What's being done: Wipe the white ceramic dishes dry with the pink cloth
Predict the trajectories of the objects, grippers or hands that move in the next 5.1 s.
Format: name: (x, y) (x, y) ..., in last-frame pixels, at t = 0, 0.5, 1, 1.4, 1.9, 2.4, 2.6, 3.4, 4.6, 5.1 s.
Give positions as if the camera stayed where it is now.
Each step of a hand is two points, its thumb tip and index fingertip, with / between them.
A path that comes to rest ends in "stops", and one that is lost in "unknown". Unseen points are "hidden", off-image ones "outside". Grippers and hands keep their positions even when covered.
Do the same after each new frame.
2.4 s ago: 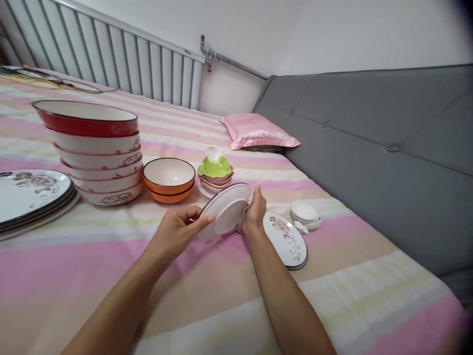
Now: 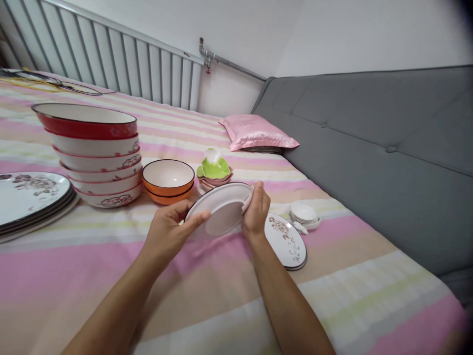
white floral plate with dark rim: (220, 210) (221, 214) (215, 226) (210, 222) (208, 219) (217, 215) (222, 206) (220, 207) (210, 207) (207, 208)
pink cloth: (248, 202) (246, 205) (227, 216) (229, 207) (230, 201) (242, 203) (250, 200) (251, 200) (242, 203) (238, 204)
left hand: (210, 213)/(205, 219) (214, 215)/(212, 215) (218, 221)/(214, 224) (212, 213)/(209, 213) (208, 209)/(204, 212) (211, 234)/(208, 230) (215, 220)/(211, 218) (206, 212)/(200, 222) (196, 198)/(197, 198) (192, 200)/(193, 195)
right hand: (263, 182)/(247, 206) (264, 183)/(244, 199) (237, 194)/(227, 207) (241, 192)/(233, 188) (238, 189)/(234, 204) (254, 186)/(244, 203) (261, 185)/(249, 198) (266, 183)/(250, 201) (256, 186)/(243, 202) (253, 187)/(240, 201)

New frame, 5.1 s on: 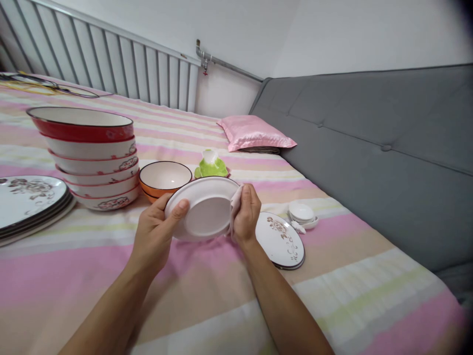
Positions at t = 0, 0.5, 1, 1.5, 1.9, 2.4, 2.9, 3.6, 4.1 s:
white floral plate with dark rim: (205, 209) (207, 218) (207, 229) (216, 231) (201, 251) (199, 259) stops
pink cloth: (235, 205) (229, 205) (213, 212) (249, 200) (256, 208) (215, 239) (208, 255) (176, 294) (211, 301)
left hand: (188, 202)/(190, 197) (202, 210)/(201, 207) (212, 218)/(214, 209) (217, 242)/(215, 249) (211, 284)/(217, 284) (175, 253)/(175, 240) (157, 348)/(142, 299) outside/(143, 322) outside/(145, 317)
right hand: (249, 187)/(237, 202) (241, 192)/(231, 202) (221, 199)/(215, 206) (276, 182)/(260, 196) (287, 179)/(274, 190) (217, 204)/(222, 219) (205, 264)/(212, 240) (169, 312)/(165, 281) (220, 328)/(216, 290)

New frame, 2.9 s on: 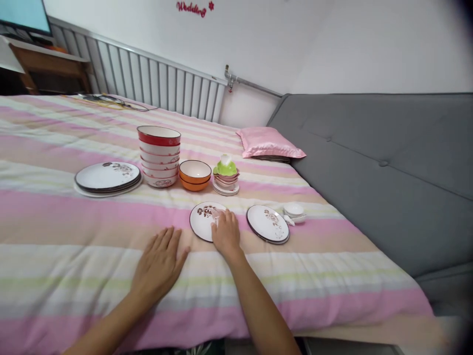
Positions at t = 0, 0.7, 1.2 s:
pink cloth: (217, 219) (197, 231) (216, 236)
left hand: (187, 248)/(181, 229) (180, 249)/(181, 239) (181, 248)/(181, 237)
right hand: (214, 222)/(220, 212) (194, 237)/(192, 225) (219, 247)/(219, 233)

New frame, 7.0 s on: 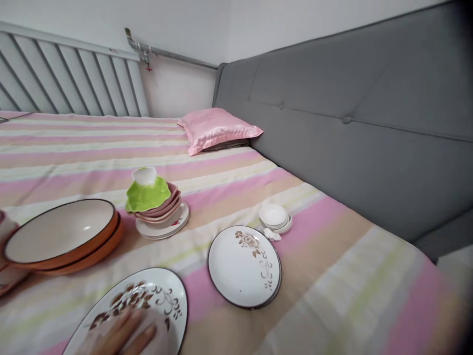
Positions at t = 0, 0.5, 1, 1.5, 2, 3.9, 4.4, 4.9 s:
pink cloth: hidden hidden outside (86, 354) (114, 342) (111, 329) (110, 329) (121, 320)

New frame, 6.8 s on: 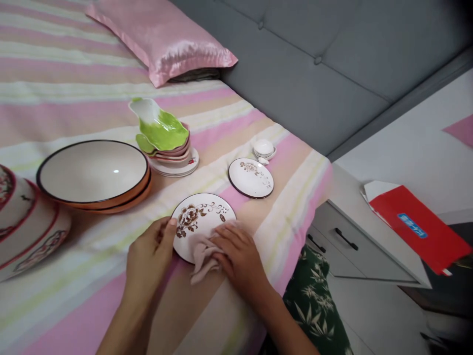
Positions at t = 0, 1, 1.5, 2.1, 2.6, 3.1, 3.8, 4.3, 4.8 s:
white floral plate with dark rim: (203, 227) (212, 232) (212, 225) (193, 230) (193, 217) (181, 233) (193, 225) (184, 235) (189, 229)
pink cloth: (208, 254) (232, 206) (240, 221) (203, 230) (222, 220) (210, 240) (223, 227) (212, 241) (220, 227)
left hand: (176, 221)/(176, 223) (190, 233)/(185, 211) (190, 231)/(185, 214) (175, 230)/(180, 220) (164, 220)/(163, 212) (185, 237)/(185, 224) (175, 224)/(174, 216) (178, 238)/(183, 228) (173, 225)/(174, 219)
right hand: (216, 251)/(210, 238) (236, 212)/(235, 196) (251, 229)/(249, 210) (227, 225)/(213, 210) (224, 223)/(221, 216) (233, 232)/(218, 221) (225, 227)/(219, 218) (230, 237)/(218, 226) (226, 226)/(220, 223)

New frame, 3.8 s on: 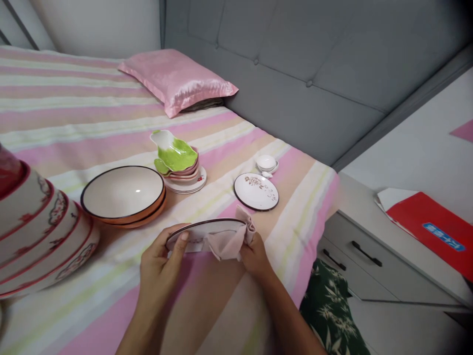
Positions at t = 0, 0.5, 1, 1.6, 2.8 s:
white floral plate with dark rim: (204, 236) (196, 244) (201, 239) (183, 244) (187, 240)
pink cloth: (231, 238) (220, 249) (228, 238) (213, 235) (219, 238)
left hand: (188, 235)/(187, 228) (191, 247)/(195, 237) (187, 235)/(187, 230) (167, 236)/(167, 232) (162, 231)/(168, 222)
right hand: (233, 238)/(227, 229) (236, 245)/(225, 235) (234, 237)/(228, 234) (222, 237)/(213, 228) (221, 239)/(220, 228)

